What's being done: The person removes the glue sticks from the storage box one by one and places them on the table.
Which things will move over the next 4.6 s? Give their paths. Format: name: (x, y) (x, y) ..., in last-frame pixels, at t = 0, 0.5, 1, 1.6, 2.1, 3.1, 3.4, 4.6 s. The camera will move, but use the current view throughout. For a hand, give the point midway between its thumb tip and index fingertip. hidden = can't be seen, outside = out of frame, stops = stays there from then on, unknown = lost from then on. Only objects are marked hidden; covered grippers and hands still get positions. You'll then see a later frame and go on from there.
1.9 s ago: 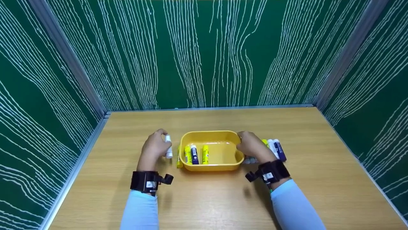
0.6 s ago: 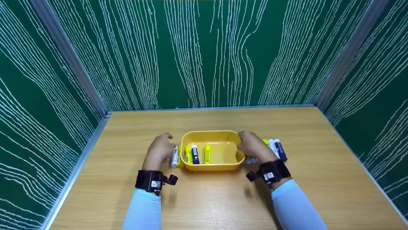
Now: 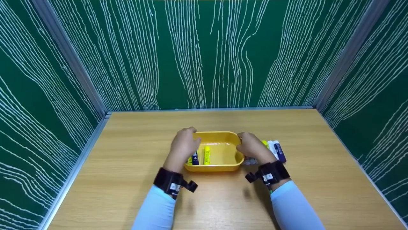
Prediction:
yellow glue stick: (207, 155) (207, 155) (204, 152) (202, 149) (178, 141) (168, 157) stops
left hand: (206, 133) (216, 148) (217, 152) (211, 140) (187, 133) (177, 148) (176, 146) (202, 147)

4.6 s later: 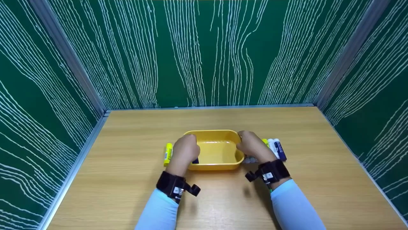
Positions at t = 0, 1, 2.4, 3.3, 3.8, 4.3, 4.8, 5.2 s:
navy glue stick with white cap: (196, 160) (203, 153) (179, 136) (163, 150) (163, 153) stops
left hand: (202, 145) (212, 152) (187, 133) (171, 143) (171, 144) (170, 140) (195, 141) (203, 148)

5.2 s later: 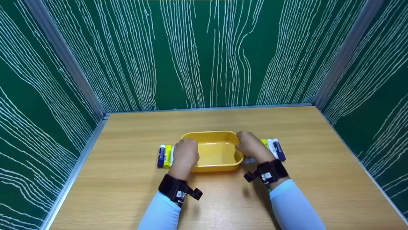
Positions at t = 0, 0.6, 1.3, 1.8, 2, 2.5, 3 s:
yellow glue stick: hidden hidden hidden (193, 142) (180, 140) (157, 148) (156, 155)
left hand: (202, 149) (204, 150) (204, 152) (202, 139) (190, 134) (165, 140) (165, 145)

